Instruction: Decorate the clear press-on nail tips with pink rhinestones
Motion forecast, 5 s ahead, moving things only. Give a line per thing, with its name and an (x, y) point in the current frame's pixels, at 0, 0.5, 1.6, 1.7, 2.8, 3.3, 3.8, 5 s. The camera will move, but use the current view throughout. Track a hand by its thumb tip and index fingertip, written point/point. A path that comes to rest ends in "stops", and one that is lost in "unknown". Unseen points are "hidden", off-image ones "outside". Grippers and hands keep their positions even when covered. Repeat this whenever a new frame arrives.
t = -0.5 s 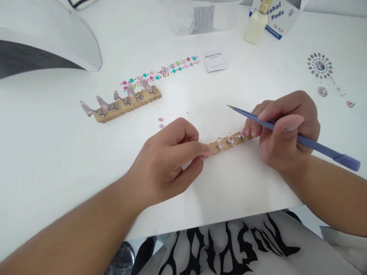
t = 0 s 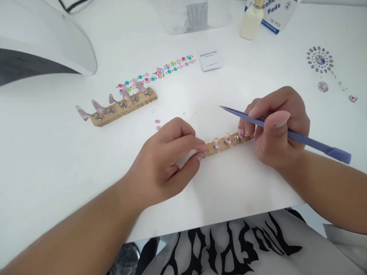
purple tweezers: hidden hidden (283, 132) (283, 132) (286, 118) (286, 118) (287, 117) (289, 112)
left hand: (193, 154)/(207, 153) (196, 150)/(208, 147) (196, 158)/(209, 160) (197, 157)/(209, 161) (197, 154)/(208, 158) (194, 154)/(208, 161) (196, 157)/(208, 162) (199, 153)/(213, 156)

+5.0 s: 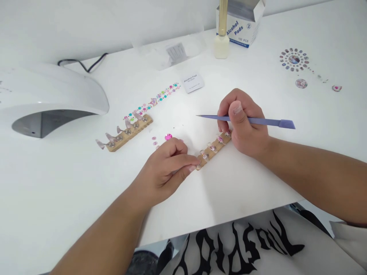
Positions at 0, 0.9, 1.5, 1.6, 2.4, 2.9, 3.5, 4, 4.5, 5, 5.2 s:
purple tweezers: (247, 120) (247, 118) (250, 108) (251, 103) (253, 96) (259, 89) (247, 119) (231, 141) (225, 162) (219, 152) (218, 147)
wooden stand with decorated nail tips: (213, 150) (214, 150) (215, 149) (214, 150) (213, 150) (212, 146) (202, 119) (198, 105) stops
left hand: (189, 163)/(201, 164) (189, 164)/(200, 169) (187, 166)/(201, 166) (186, 166)/(199, 169) (185, 170)/(188, 164) (197, 160)/(193, 151) (195, 134)/(185, 120) (181, 120)/(160, 91) (49, 123)/(31, 105) (111, 151)/(104, 139) (118, 152)/(116, 143)
right hand: (231, 96)/(223, 121) (232, 93)/(225, 120) (257, 75)/(229, 107) (266, 69)/(232, 103) (268, 56)/(239, 94) (261, 59)/(243, 87) (228, 107)/(230, 110) (215, 130)/(216, 136) (220, 147)/(214, 154) (221, 137)/(219, 145) (223, 134)/(222, 143)

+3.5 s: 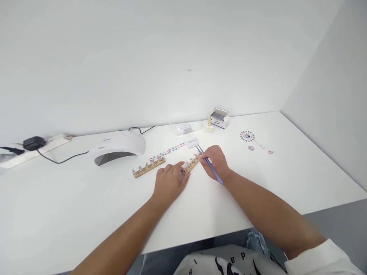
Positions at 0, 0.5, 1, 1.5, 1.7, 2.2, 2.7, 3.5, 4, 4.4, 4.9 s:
purple tweezers: (210, 164) (204, 176) (201, 192) (200, 186) (200, 183) (197, 182) (210, 155) (220, 144) stops
wooden stand with decorated nail tips: (192, 163) (192, 155) stops
wooden stand with pale pink nail tips: (149, 167) (149, 167) (149, 167) (150, 167) (150, 167) (151, 166) (165, 191) (193, 180) (193, 182) stops
left hand: (187, 173)/(184, 164) (181, 163)/(175, 148) (124, 160)/(120, 152) (137, 178)/(134, 172) (140, 179)/(139, 175) (142, 178)/(138, 178) (151, 204)/(148, 200) (182, 192)/(177, 188) (182, 195)/(177, 192) (165, 187)/(167, 179) (158, 183)/(164, 173)
right hand: (201, 158)/(202, 160) (196, 169)/(196, 173) (200, 181)/(196, 186) (203, 176)/(201, 181) (204, 174)/(203, 180) (203, 172)/(203, 177) (203, 154)/(200, 154) (212, 141)/(210, 143) (214, 140)/(211, 143) stops

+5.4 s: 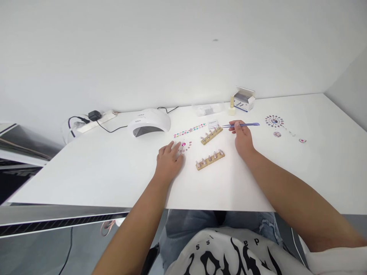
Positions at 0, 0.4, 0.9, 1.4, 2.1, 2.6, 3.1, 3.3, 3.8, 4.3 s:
purple tweezers: (240, 125) (239, 126) (240, 125) (241, 129) (255, 154) (251, 163) (243, 175) (236, 180) (237, 183) (155, 163)
left hand: (181, 155)/(180, 145) (185, 154)/(185, 145) (187, 153)/(186, 145) (189, 153)/(187, 143) (190, 151)/(186, 138) (187, 150)/(183, 138) (215, 185)/(219, 176) (236, 187)/(233, 199) (243, 196)/(235, 206) (163, 169)/(164, 176)
right hand: (236, 120)/(230, 125) (235, 122)/(228, 127) (235, 122)/(229, 126) (236, 125)/(231, 127) (246, 154)/(245, 147) (242, 163)/(243, 158) (234, 172)/(232, 165) (234, 174)/(233, 172) (236, 178)/(227, 174) (296, 136)/(300, 132)

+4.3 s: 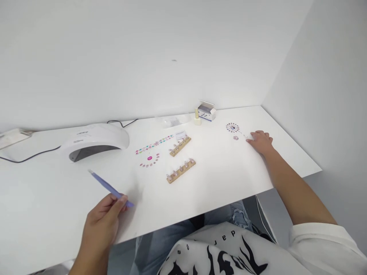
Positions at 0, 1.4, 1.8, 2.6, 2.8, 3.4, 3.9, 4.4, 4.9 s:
purple tweezers: (112, 189) (140, 180) (139, 183) (133, 186) stops
wooden stand with decorated nail tips: (181, 146) (181, 146) (181, 146) (181, 146) (181, 146) (181, 146) (181, 146) (181, 146) (178, 156)
clear rhinestone strip with heart gem: (247, 137) (247, 157) (246, 157) (243, 157) (243, 157) (238, 178) (213, 187) (205, 187) (206, 193)
round pale pink gem sticker: (236, 137) (237, 164) (237, 163) (234, 164) (225, 164) (222, 157) (219, 150) stops
left hand: (125, 194)/(126, 202) (137, 191)/(136, 199) (136, 190)/(135, 198) (239, 189)/(238, 171) (233, 190)/(231, 171) (226, 167)/(225, 150) (162, 160)/(161, 157) (173, 157)/(170, 156) (165, 165)/(165, 163)
right hand: (248, 138)/(251, 135) (252, 158)/(251, 154) (250, 157)/(250, 149) (249, 157)/(249, 149) (250, 157)/(248, 149) (241, 176)/(243, 159) (216, 184)/(216, 163) (210, 183)/(211, 175) (213, 188)/(212, 187)

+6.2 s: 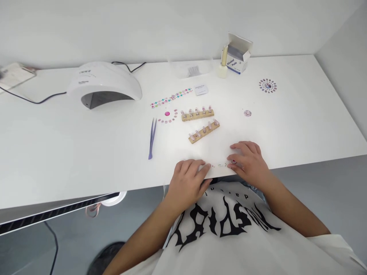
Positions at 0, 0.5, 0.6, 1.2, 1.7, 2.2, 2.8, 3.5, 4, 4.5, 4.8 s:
clear rhinestone strip with heart gem: (222, 164) (222, 171) (224, 169) (214, 140) (211, 135) (211, 136) (211, 137) (211, 138) (212, 137) (214, 146) (208, 147)
left hand: (208, 178)/(209, 167) (203, 175)/(209, 178) (202, 170)/(209, 173) (194, 132)/(201, 127) (207, 136)/(209, 131) (206, 137)/(210, 132) (206, 139)/(210, 135) (204, 142)/(206, 141) (207, 138)/(206, 139) (206, 135)/(202, 136) (205, 139)/(203, 138)
right hand: (229, 164)/(229, 161) (231, 165)/(223, 156) (227, 166)/(217, 156) (213, 140)/(215, 144) (214, 136)/(211, 143) (214, 139)/(214, 145) (214, 139)/(213, 145) (214, 137)/(217, 142) (215, 137)/(219, 145) (216, 145)/(218, 148) (215, 149)/(211, 151)

